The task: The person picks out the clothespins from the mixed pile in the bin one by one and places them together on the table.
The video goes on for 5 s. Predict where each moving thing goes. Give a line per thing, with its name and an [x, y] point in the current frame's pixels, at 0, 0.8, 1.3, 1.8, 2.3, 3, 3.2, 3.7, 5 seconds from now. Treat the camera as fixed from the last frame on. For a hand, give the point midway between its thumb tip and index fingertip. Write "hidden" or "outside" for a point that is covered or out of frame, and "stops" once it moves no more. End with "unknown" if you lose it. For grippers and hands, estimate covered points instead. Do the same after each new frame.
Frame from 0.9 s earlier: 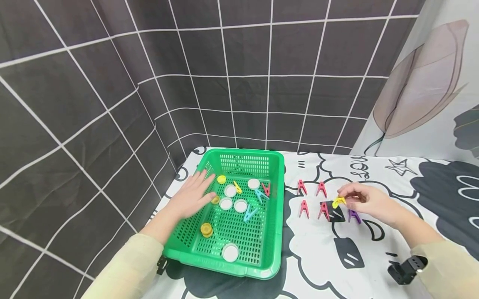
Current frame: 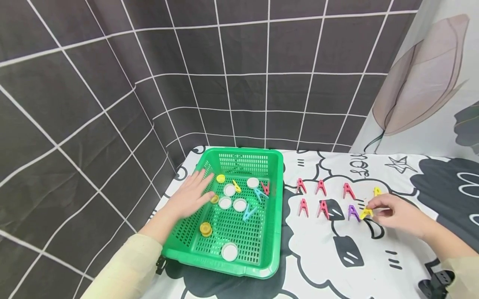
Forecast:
yellow clothespin: [366, 213] [381, 217] stops
right hand: [375, 215] [387, 223] [389, 221] [384, 209] [357, 189] [307, 173] [296, 173] [263, 184] [248, 214]

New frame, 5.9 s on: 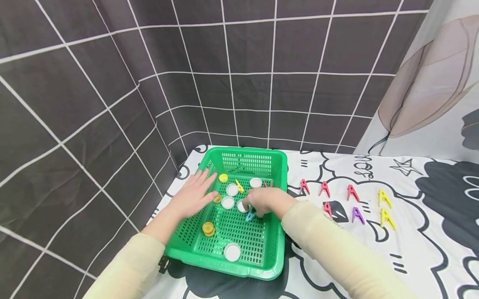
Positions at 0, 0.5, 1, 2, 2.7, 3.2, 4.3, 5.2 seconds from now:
light blue clothespin: [250, 215] [250, 219] [246, 219] [243, 186] [277, 183] [298, 188] [310, 223] [309, 229]
right hand: [256, 216] [254, 219] [253, 220] [248, 188] [280, 187] [302, 192] [312, 225] [309, 229]

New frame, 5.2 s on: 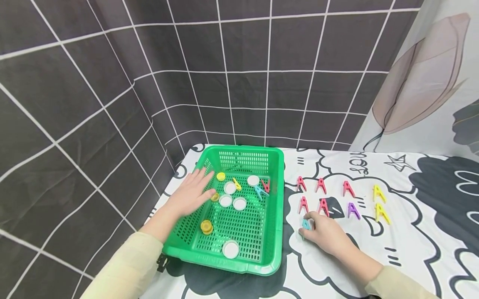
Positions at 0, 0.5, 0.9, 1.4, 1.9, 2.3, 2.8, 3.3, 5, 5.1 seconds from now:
right hand: [306, 225] [309, 216] [303, 188] [276, 165] [257, 171] [253, 175] [252, 193] [255, 202] [250, 209] [250, 209]

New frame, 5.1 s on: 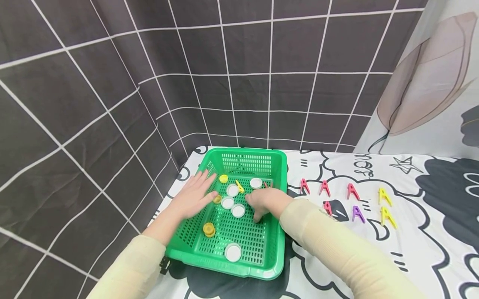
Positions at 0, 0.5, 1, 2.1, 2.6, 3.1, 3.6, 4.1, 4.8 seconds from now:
light blue clothespin: hidden hidden [245, 202] [263, 183] [291, 184] [315, 196] [326, 213] [331, 226] [330, 227]
right hand: [253, 211] [253, 215] [244, 208] [261, 186] [289, 185] [314, 197] [325, 214] [327, 228] [326, 226]

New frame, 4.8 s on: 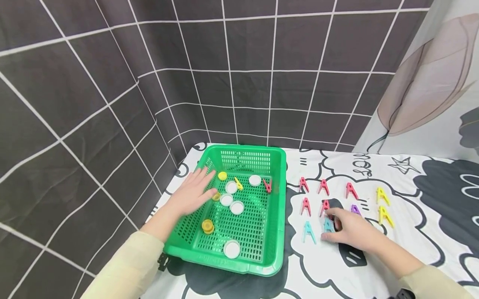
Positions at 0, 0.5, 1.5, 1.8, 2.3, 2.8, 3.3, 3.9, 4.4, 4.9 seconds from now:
yellow clothespin: [238, 183] [238, 183] [238, 183] [238, 183] [238, 183] [234, 184] [230, 186] [231, 188] [227, 187] [221, 182]
right hand: [325, 224] [303, 180] [244, 163] [242, 173] [237, 180] [232, 190] [231, 182] [236, 186] [228, 193] [221, 185]

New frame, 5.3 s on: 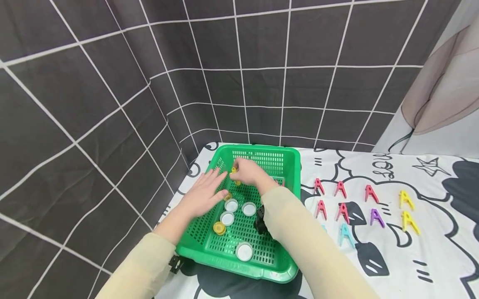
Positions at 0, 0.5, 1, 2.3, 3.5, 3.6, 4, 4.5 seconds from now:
yellow clothespin: [236, 174] [249, 162] [265, 159] [313, 178] [370, 226] [374, 228] [383, 235] [385, 240]
right hand: [235, 172] [253, 158] [271, 153] [323, 182] [377, 234] [380, 238] [390, 246] [390, 252]

